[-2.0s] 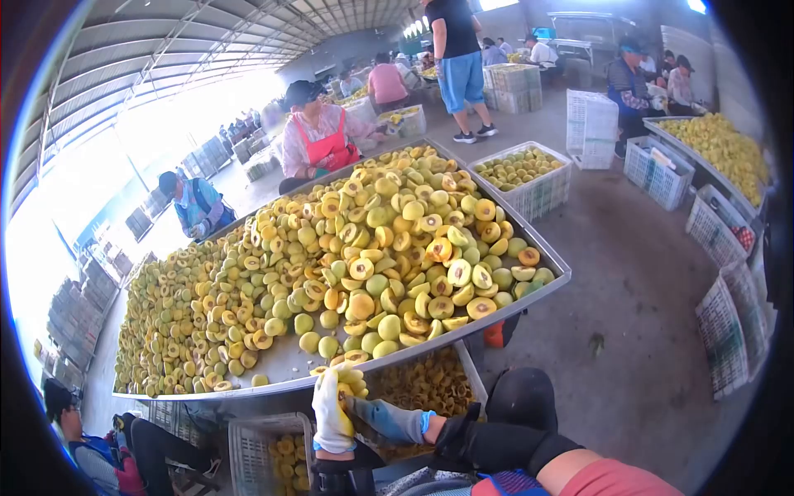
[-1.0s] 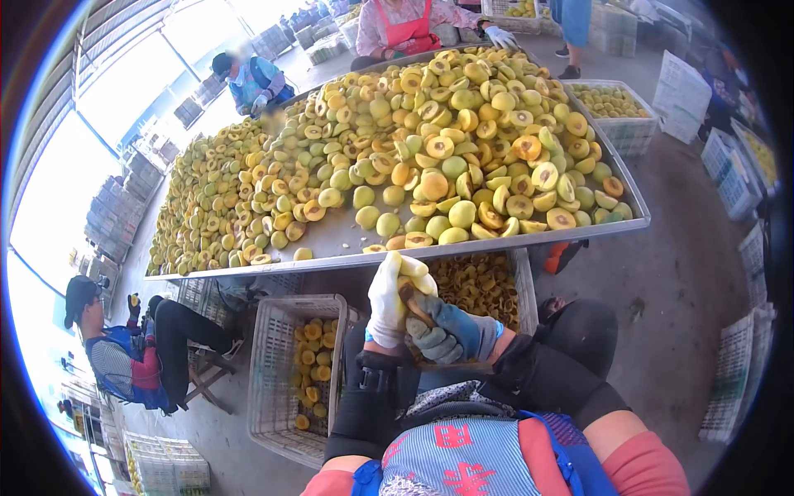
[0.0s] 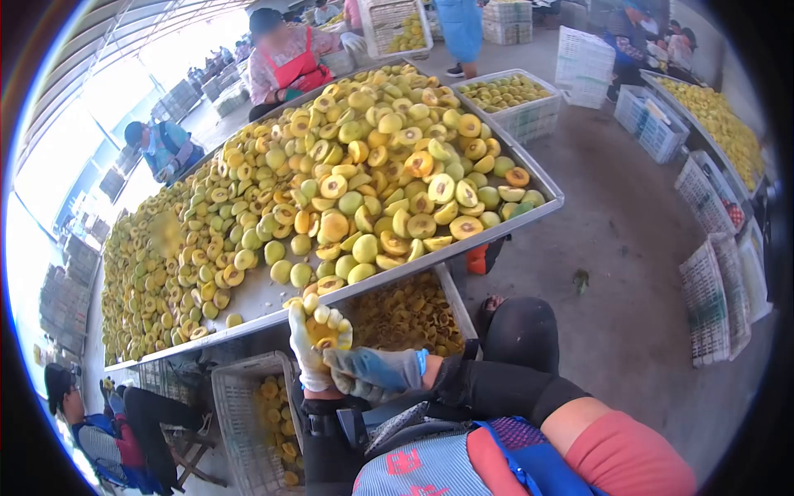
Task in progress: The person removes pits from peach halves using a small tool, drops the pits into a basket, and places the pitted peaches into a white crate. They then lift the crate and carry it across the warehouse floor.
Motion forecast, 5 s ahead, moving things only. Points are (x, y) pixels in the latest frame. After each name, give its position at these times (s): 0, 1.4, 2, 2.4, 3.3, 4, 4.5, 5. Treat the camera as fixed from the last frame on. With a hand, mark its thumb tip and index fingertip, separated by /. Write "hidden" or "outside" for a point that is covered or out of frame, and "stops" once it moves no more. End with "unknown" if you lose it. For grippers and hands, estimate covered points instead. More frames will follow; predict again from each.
small pitting tool with wooden handle: (330, 355) (328, 311) hidden hidden (352, 326) (337, 300) hidden hidden
yellow peach half: hidden (312, 302) (319, 306) (317, 337) hidden hidden hidden hidden
yellow peach half: hidden hidden hidden hidden hidden (308, 291) (335, 297) (342, 298)
left hand: (293, 302)/(311, 305) (276, 290)/(309, 278) (293, 298)/(316, 294) (290, 318)/(323, 333) (242, 308)/(233, 303) (292, 278)/(308, 265) (309, 283)/(327, 271) (345, 289)/(334, 271)
right hand: (328, 351)/(344, 383) (321, 319)/(324, 323) (323, 347)/(306, 331) (333, 355)/(337, 377) (347, 336)/(360, 335) (332, 311)/(332, 309) (342, 320)/(336, 327) (367, 323)/(373, 316)

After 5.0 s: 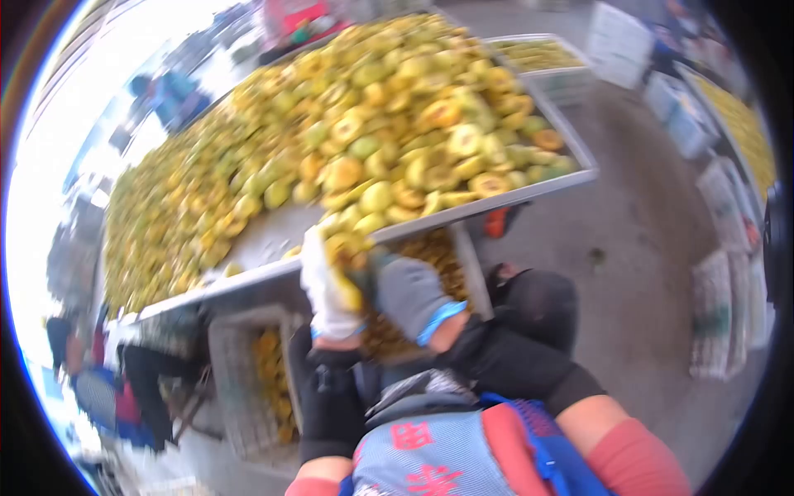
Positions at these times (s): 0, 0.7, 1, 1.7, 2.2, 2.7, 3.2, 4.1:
small pitting tool with wooden handle: hidden hidden hidden (358, 302) (351, 251) (350, 244) (351, 264) (360, 291)
yellow peach half: (347, 252) (339, 248) (338, 251) (217, 318) hidden hidden hidden hidden
yellow peach half: hidden hidden hidden hidden hidden (328, 232) (341, 250) (237, 309)
left hand: (351, 241)/(340, 220) (313, 234)/(337, 234) (318, 239)/(334, 235) (224, 308)/(220, 309) (321, 190)/(305, 177) (317, 230)/(327, 204) (316, 232)/(337, 221) (225, 286)/(223, 286)
right hand: (373, 280)/(380, 273) (347, 282)/(351, 282) (344, 292)/(349, 282) (358, 282)/(363, 324) (348, 255)/(344, 277) (339, 253)/(339, 259) (344, 270)/(340, 280) (363, 293)/(366, 317)

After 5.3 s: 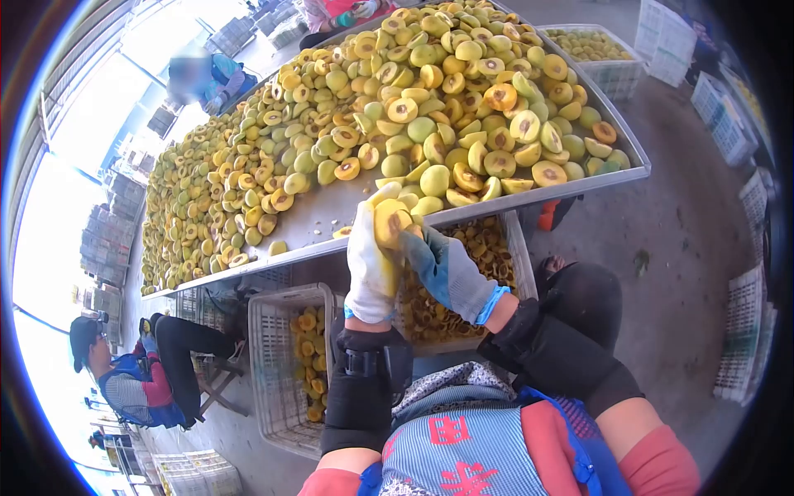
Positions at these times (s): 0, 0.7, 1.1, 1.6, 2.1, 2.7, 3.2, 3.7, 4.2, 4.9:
small pitting tool with wooden handle: (413, 231) (400, 265) (400, 290) (411, 240) (425, 212) (431, 212) (407, 242) (403, 256) (400, 275) (427, 257)
yellow peach half: (392, 223) (396, 249) (368, 250) hidden hidden hidden hidden hidden hidden hidden
yellow peach half: hidden hidden hidden hidden (397, 188) (409, 213) (391, 234) (397, 241) (401, 248) hidden
left hand: (380, 208)/(395, 192) (374, 217)/(403, 230) (333, 222)/(352, 226) (350, 181)/(342, 199) (399, 186)/(392, 172) (413, 214)/(408, 190) (368, 215)/(388, 200) (379, 224)/(394, 217) (381, 218)/(415, 237) (266, 248)/(264, 243)
right hand: (403, 238)/(403, 244) (396, 270)/(399, 297) (404, 267)/(413, 314) (416, 238)/(413, 282) (425, 220)/(416, 243) (419, 221)/(422, 227) (401, 253)/(398, 256) (400, 261)/(398, 282) (405, 267)/(419, 309) (420, 266)/(434, 269)

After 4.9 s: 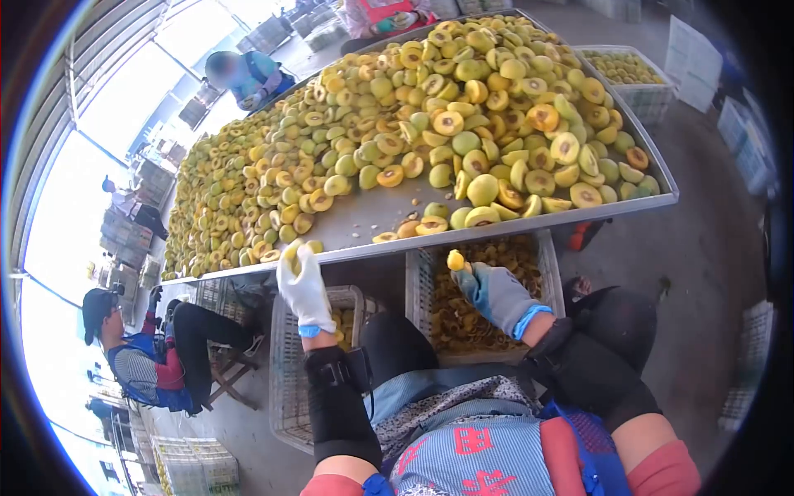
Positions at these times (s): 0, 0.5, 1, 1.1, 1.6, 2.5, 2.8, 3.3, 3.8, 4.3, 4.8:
small pitting tool with wooden handle: (466, 268) (492, 257) (515, 215) (511, 212) (481, 235) (450, 268) (461, 301) (482, 245) (475, 222) (471, 241) hidden
yellow-green peach half: (483, 188) (483, 183) (483, 189) (484, 191) (469, 221) (452, 255) (332, 279) hidden hidden hidden hidden
yellow peach half: hidden hidden hidden hidden hidden hidden hidden hidden (448, 207) (461, 231) (459, 243)
left hand: (308, 246)/(305, 241) (496, 189)/(480, 172) (483, 193)/(478, 171) (481, 196)/(475, 172) (428, 200)/(464, 192) (417, 214)/(453, 227) (318, 259)/(322, 257) (454, 171)/(431, 158) (456, 211)/(446, 184) (442, 212)/(458, 197) (447, 229)/(453, 212)
right hand: (460, 276)/(471, 280) (487, 261)/(499, 260) (502, 224)/(500, 227) (501, 222)/(494, 225) (474, 243)/(469, 247) (457, 273)/(462, 321) (453, 304)/(459, 305) (474, 252)/(483, 254) (472, 233)/(471, 243) (467, 247)/(454, 259) (467, 253)/(440, 259)

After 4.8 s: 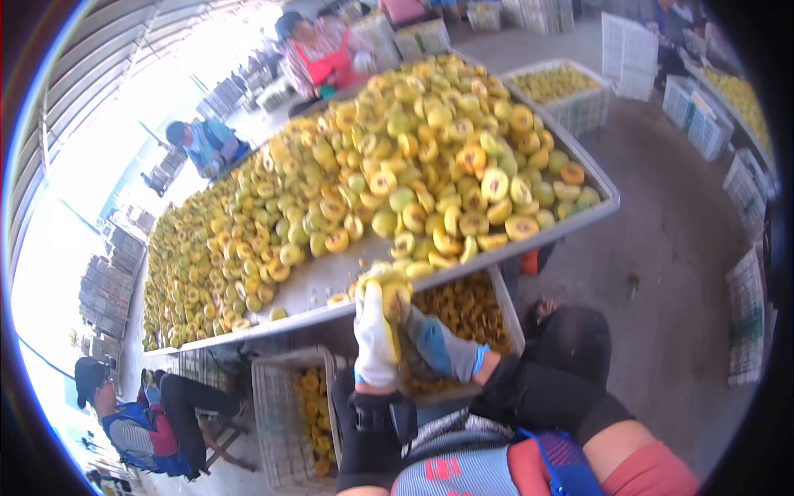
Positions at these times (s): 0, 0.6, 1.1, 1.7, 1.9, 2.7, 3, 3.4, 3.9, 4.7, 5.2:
small pitting tool with wooden handle: hidden hidden hidden (394, 345) (403, 321) (411, 308) (396, 321) (386, 305) (388, 323) (386, 339) (384, 350)
yellow peach half: (395, 299) (382, 309) (400, 313) (341, 320) hidden hidden hidden hidden hidden hidden hidden
yellow peach half: hidden hidden hidden hidden hidden (347, 259) (361, 304) (367, 309) (375, 309) (383, 324) (365, 321)
left hand: (381, 288)/(385, 272) (370, 285)/(390, 277) (384, 280)/(408, 298) (309, 301)/(323, 305) (272, 319)/(272, 314) (337, 247)/(346, 237) (337, 293)/(360, 280) (365, 300)/(367, 285) (360, 303)/(370, 291) (366, 306)/(389, 319) (340, 301)/(358, 303)
right hand: (401, 308)/(382, 316) (394, 325)/(378, 337) (397, 321)/(395, 357) (388, 346)/(390, 347) (403, 311)/(407, 349) (413, 289)/(409, 326) (402, 298)/(393, 336) (392, 314)/(385, 344) (387, 328)/(378, 342) (383, 342)/(398, 371) (390, 339)/(399, 377)

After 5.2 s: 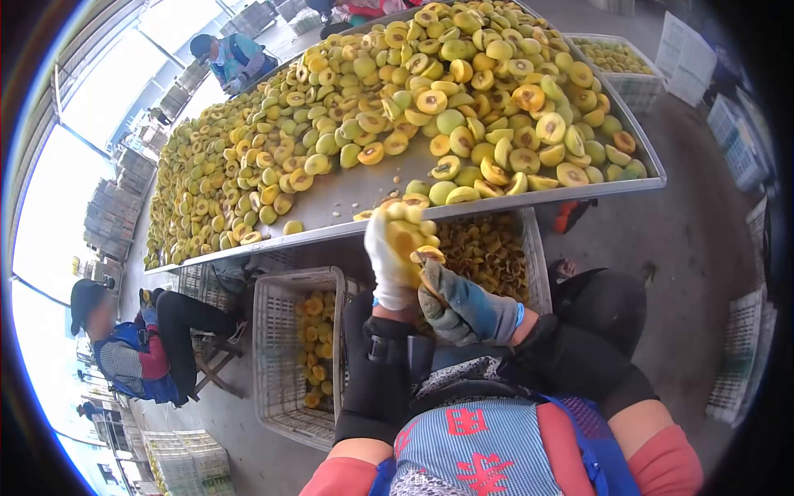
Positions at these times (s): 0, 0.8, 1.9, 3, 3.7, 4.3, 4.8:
small pitting tool with wooden handle: (426, 273) (482, 194) (454, 235) (450, 263) (463, 219) (442, 225) (433, 248)
yellow peach half: hidden (434, 176) (444, 219) hidden hidden hidden hidden
yellow peach half: hidden hidden hidden hidden (421, 179) (422, 214) (424, 226)
left hand: (378, 212)/(399, 217) (441, 181)/(428, 159) (422, 184)/(455, 200) (269, 253)/(263, 251) (429, 187)/(426, 170) (400, 196)/(421, 184) (391, 207)/(421, 203)
right hand: (435, 261)/(436, 307) (484, 198)/(472, 237) (446, 240)/(442, 249) (450, 238)/(445, 287) (457, 228)/(452, 237) (436, 233)/(430, 235) (426, 253)/(422, 261)

